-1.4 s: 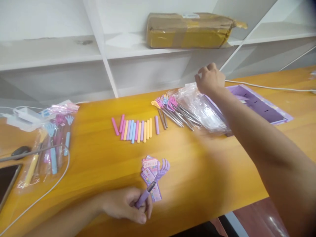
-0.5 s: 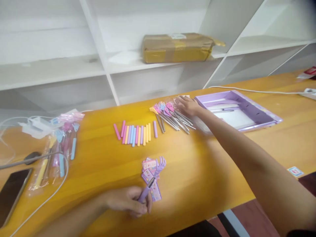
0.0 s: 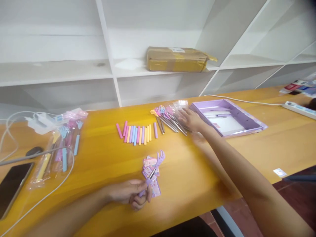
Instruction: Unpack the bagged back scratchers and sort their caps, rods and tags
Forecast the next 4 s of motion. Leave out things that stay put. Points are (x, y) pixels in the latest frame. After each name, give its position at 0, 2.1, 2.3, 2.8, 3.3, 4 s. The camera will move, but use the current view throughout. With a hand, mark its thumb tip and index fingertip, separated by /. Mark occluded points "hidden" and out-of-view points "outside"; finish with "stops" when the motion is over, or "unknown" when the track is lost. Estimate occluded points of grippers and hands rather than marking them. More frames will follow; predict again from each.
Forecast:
metal scratcher rod with purple claw: (155, 169) (168, 187) (167, 182) (173, 155) (194, 98) hidden
purple handle cap: (145, 188) (146, 195) (146, 192) (138, 171) (115, 133) (120, 137)
left hand: (148, 182)/(147, 201) (154, 194)/(145, 205) (152, 190)/(143, 201) (141, 171)/(132, 181) (117, 133)/(115, 134) (107, 128)/(107, 129)

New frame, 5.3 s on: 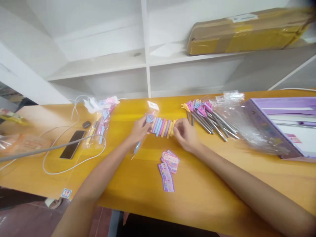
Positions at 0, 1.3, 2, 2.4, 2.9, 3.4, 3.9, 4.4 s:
metal scratcher rod with blue claw: (145, 130) (141, 155) (136, 154) (138, 154) (140, 156) stops
blue handle cap: (138, 147) (132, 170) (124, 165) (127, 169) stops
clear plastic bag: (144, 132) (140, 157) (137, 155) (137, 158) (138, 158) stops
pink and purple paper tag: (153, 107) (160, 134) (159, 135) (157, 134) (159, 134) (159, 138) stops
left hand: (150, 121)/(149, 124) (153, 130)/(166, 136) (158, 135)/(161, 137) (158, 133)/(159, 134) (160, 136)/(160, 135) (162, 143)/(161, 140) (164, 143)/(163, 141) (162, 136)/(161, 143)
right hand: (172, 129)/(175, 128) (164, 137)/(166, 126) (164, 151)/(155, 150) (166, 147)/(158, 143) (167, 137)/(161, 130) (164, 134)/(163, 136) (169, 126)/(171, 130) (166, 136)/(165, 138)

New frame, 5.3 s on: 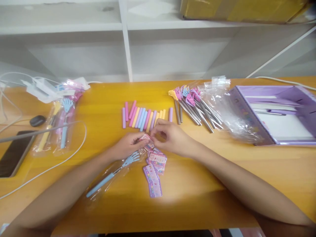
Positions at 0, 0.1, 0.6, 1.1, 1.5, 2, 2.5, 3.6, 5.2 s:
metal scratcher rod with blue claw: (120, 168) (120, 168) (119, 163) (124, 167) (140, 152) (150, 149) (147, 143) (151, 142) (158, 150)
blue handle cap: (100, 185) (100, 185) (101, 183) (105, 186) (123, 166) (136, 159) (135, 156) (137, 155) (140, 156)
clear plastic bag: (118, 170) (118, 170) (118, 166) (121, 169) (144, 143) (251, 79) (305, 14) (231, 102) (253, 109)
pink and purple paper tag: (148, 142) (148, 142) (164, 143) (157, 179) stops
left hand: (150, 140)/(145, 146) (150, 141)/(146, 147) (145, 133)/(144, 139) (147, 142)/(146, 134) (140, 165)/(150, 163) (141, 166)/(151, 164) (145, 162)/(150, 164) (147, 148)/(149, 156) (152, 170)/(138, 164)
right hand: (153, 140)/(153, 141) (154, 140)/(154, 141) (166, 140)/(168, 141) (146, 138)/(152, 144) (171, 112)/(178, 124) (272, 66)/(244, 93) (221, 79)/(219, 88) (230, 84)/(240, 81) (145, 158)/(161, 161)

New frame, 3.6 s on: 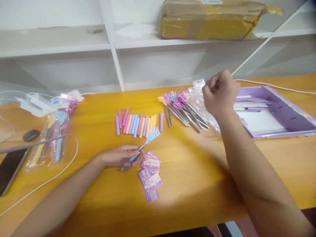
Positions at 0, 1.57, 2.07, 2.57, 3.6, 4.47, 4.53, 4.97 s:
metal scratcher rod with blue claw: (143, 146) (149, 153) (176, 137) (230, 80) (190, 113) (196, 118) stops
blue handle cap: (131, 160) (135, 161) (129, 159) (104, 117) (114, 122) (110, 122) stops
clear plastic bag: (206, 105) (211, 113) stops
metal scratcher rod with blue claw: (61, 130) (61, 130) (61, 130) (61, 130) (61, 130) (53, 128) (54, 128) (100, 150)
blue handle cap: (58, 148) (58, 148) (58, 148) (58, 148) (58, 148) (53, 154) (55, 154) (92, 180)
clear plastic bag: (60, 134) (60, 134) (60, 134) (60, 134) (60, 134) (55, 132) (57, 132) (97, 159)
pink and purple paper tag: hidden hidden hidden hidden hidden (64, 105) (64, 105) (116, 114)
left hand: (140, 152)/(143, 160) (146, 173)/(133, 169) (136, 170)/(124, 162) (112, 126)/(105, 114) (117, 127)/(118, 119) (65, 113)/(53, 112) (67, 112)/(54, 111) (115, 122)/(112, 126)
right hand: (206, 90)/(212, 88) (137, 161)/(153, 164) (164, 138)/(188, 139) (217, 89)/(243, 95) (185, 108)/(188, 108) (188, 102)/(190, 100) (187, 102)/(190, 98) (180, 111)/(186, 107)

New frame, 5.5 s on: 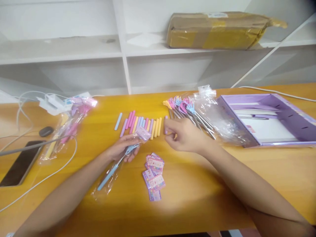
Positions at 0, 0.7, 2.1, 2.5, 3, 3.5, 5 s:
metal scratcher rod with blue claw: (122, 158) (123, 160) (122, 159) (121, 160) (123, 159) (134, 150) (148, 135)
blue handle cap: (107, 178) (107, 179) (105, 175) (105, 175) (107, 176) (120, 167) (136, 149)
clear plastic bag: (120, 163) (121, 164) (120, 163) (120, 162) (122, 161) (135, 149) (232, 69)
pink and purple paper tag: (143, 134) (145, 137) (148, 138) (156, 132) (156, 164) stops
left hand: (139, 140)/(141, 142) (142, 144)/(144, 144) (143, 145)/(145, 145) (142, 145)/(146, 142) (142, 144)/(144, 146) (141, 150)/(144, 152) (143, 149)/(143, 152)
right hand: (171, 135)/(173, 135) (156, 135)/(156, 137) (154, 137)/(155, 139) (159, 130)/(161, 133) (146, 151)/(151, 148) (156, 120)/(160, 128) (240, 83)/(251, 68)

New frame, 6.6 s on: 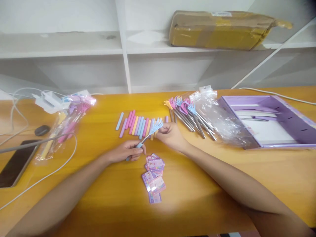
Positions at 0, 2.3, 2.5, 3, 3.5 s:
metal scratcher rod with blue claw: (148, 137) (229, 114) (210, 118) (205, 122) (204, 123)
blue handle cap: (135, 151) (101, 115) (104, 117) (119, 120) (120, 121)
left hand: (143, 150)/(143, 154) (107, 119)/(106, 111) (107, 123)/(105, 111) (118, 122)/(120, 115) (118, 122)/(121, 116)
right hand: (154, 134)/(168, 133) (218, 111)/(235, 114) (205, 118)/(210, 118) (203, 117)/(205, 116) (207, 98)/(215, 99)

